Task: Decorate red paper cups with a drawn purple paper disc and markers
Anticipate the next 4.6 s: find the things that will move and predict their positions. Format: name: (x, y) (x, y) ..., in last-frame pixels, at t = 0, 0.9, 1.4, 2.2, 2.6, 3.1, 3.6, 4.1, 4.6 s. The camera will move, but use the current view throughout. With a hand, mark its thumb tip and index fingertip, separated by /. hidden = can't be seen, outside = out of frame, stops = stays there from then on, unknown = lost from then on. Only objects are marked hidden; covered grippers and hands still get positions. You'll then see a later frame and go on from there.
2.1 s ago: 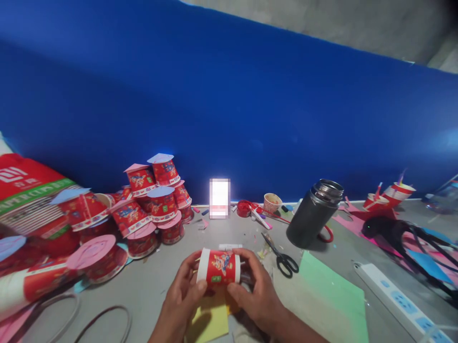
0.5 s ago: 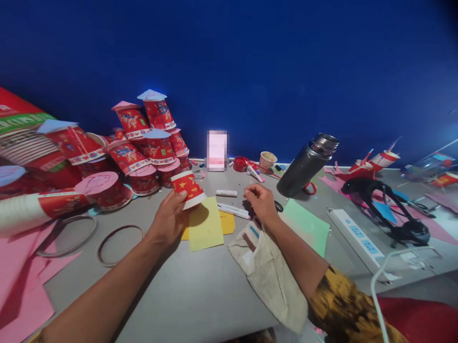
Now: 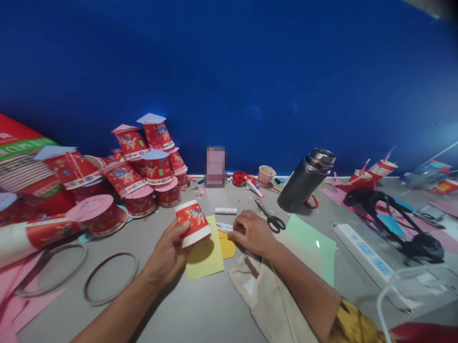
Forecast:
red paper cup: (192, 223) (191, 223) (194, 221) (196, 225) (197, 225) (198, 226) (200, 227) stops
white marker with pink end: (226, 230) (230, 222) (237, 211) (237, 214) (243, 216) (245, 217) (245, 220) (248, 222) (241, 226)
left hand: (193, 222)/(196, 217) (189, 217)/(195, 215) (188, 216)/(199, 214) (191, 217)/(203, 214) (191, 217)/(203, 214) (192, 218)/(207, 216) (193, 218)/(206, 218) (196, 218)/(207, 217) (197, 220)/(209, 223)
right hand: (229, 235)/(235, 232) (231, 227)/(237, 232) (239, 214)/(241, 211) (244, 218)/(237, 209) (248, 211)/(245, 212) (246, 211)/(244, 215) (243, 216)/(245, 218) (243, 214)/(246, 221) (236, 226)/(238, 226)

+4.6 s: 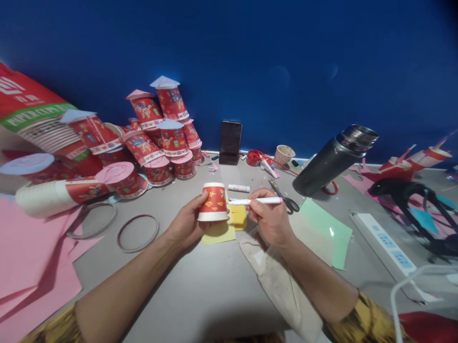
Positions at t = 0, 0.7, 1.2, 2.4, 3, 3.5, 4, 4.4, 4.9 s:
red paper cup: (214, 202) (216, 206) (215, 206) (204, 195) (203, 196) (203, 196) (211, 200) (210, 204) (210, 204)
white marker with pink end: (256, 201) (250, 212) (250, 212) (242, 209) stops
white marker with red-stained tip: (269, 168) (269, 168) (269, 168) (269, 168) (272, 166) (266, 161) (247, 206) (245, 216) (239, 227)
left hand: (210, 193)/(221, 196) (218, 198)/(222, 198) (219, 197)/(222, 199) (199, 185)/(210, 186) (201, 188)/(209, 185) (200, 187)/(210, 186) (207, 191)/(218, 192) (211, 192)/(217, 193) (212, 194)/(219, 195)
right hand: (250, 201)/(251, 202) (240, 214)/(241, 213) (241, 215)/(240, 214) (248, 217)/(239, 214) (271, 168)/(273, 167) (269, 167)/(269, 166) (258, 198)/(261, 203) (248, 215)/(247, 213) (246, 225)/(240, 223)

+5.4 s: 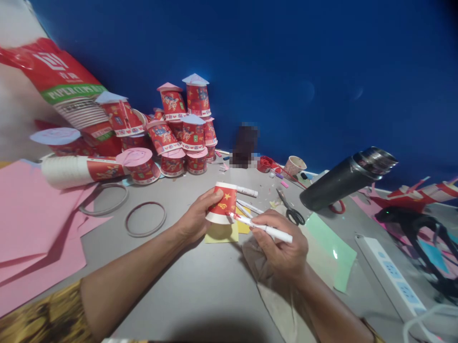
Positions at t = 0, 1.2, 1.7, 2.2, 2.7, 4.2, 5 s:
white marker with red-stained tip: (260, 227) (261, 229) (260, 232) (262, 232) (265, 235) (274, 233) (276, 239)
right hand: (256, 227)/(252, 225) (255, 229)/(251, 228) (254, 230)/(248, 232) (254, 232)/(246, 230) (254, 233)/(248, 231) (262, 229)/(256, 231) (263, 233)/(258, 238)

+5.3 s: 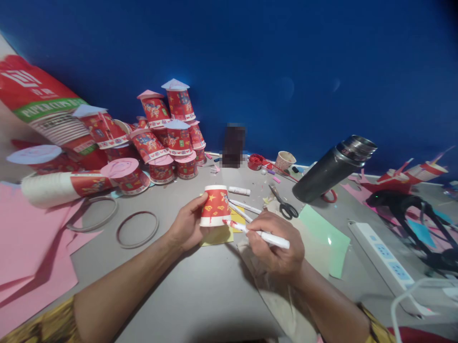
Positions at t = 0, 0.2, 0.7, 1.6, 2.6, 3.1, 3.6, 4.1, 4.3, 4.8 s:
left hand: (211, 196)/(224, 198) (213, 196)/(226, 199) (211, 195)/(224, 198) (216, 198)/(228, 200) (219, 200)/(228, 201) (217, 198)/(228, 200) (215, 198)/(229, 202) (214, 197)/(228, 201) (215, 198)/(230, 202) (218, 201)/(230, 203)

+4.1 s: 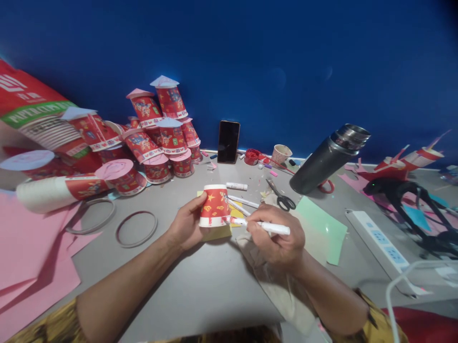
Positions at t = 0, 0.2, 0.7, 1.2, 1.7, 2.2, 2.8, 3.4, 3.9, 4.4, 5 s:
white marker with red-stained tip: (258, 225) (259, 223) (256, 224) (250, 235) (253, 229) (259, 226) (258, 226) (255, 228) (254, 229) (254, 229) (254, 223)
left hand: (210, 193)/(225, 197) (212, 195)/(226, 198) (214, 197)/(227, 198) (218, 199)/(226, 200) (217, 199)/(228, 198) (213, 197)/(227, 200) (215, 197)/(228, 198) (218, 199)/(227, 199) (214, 194)/(227, 198) stops
right hand: (253, 220)/(248, 229) (252, 218)/(247, 227) (249, 219)/(243, 228) (245, 231)/(241, 242) (247, 225)/(241, 234) (254, 222)/(250, 232) (253, 222)/(251, 233) (249, 225)/(246, 236) (250, 232)/(239, 233) (254, 232)/(244, 235) (253, 227)/(244, 230)

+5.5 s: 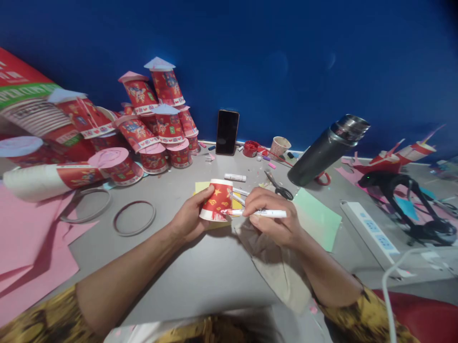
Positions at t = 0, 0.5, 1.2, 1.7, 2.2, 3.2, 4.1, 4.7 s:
red paper cup: (217, 200) (217, 199) (215, 193) (216, 195) (218, 197) (214, 192) (202, 185) (204, 185)
white marker with red-stained tip: (254, 212) (252, 218) (270, 189) (267, 198) (256, 207) (275, 182) (253, 190) (277, 175)
left hand: (217, 188)/(229, 192) (217, 187)/(229, 190) (208, 183)/(224, 186) (210, 183)/(225, 186) (214, 186)/(229, 189) (209, 182)/(221, 184) (196, 174)/(209, 174) (199, 176)/(209, 174)
right hand: (254, 218)/(247, 223) (251, 221)/(244, 227) (268, 191)/(260, 188) (257, 198)/(255, 199) (248, 209)/(246, 212) (270, 181)/(266, 183) (245, 196)/(244, 189) (286, 177)/(278, 173)

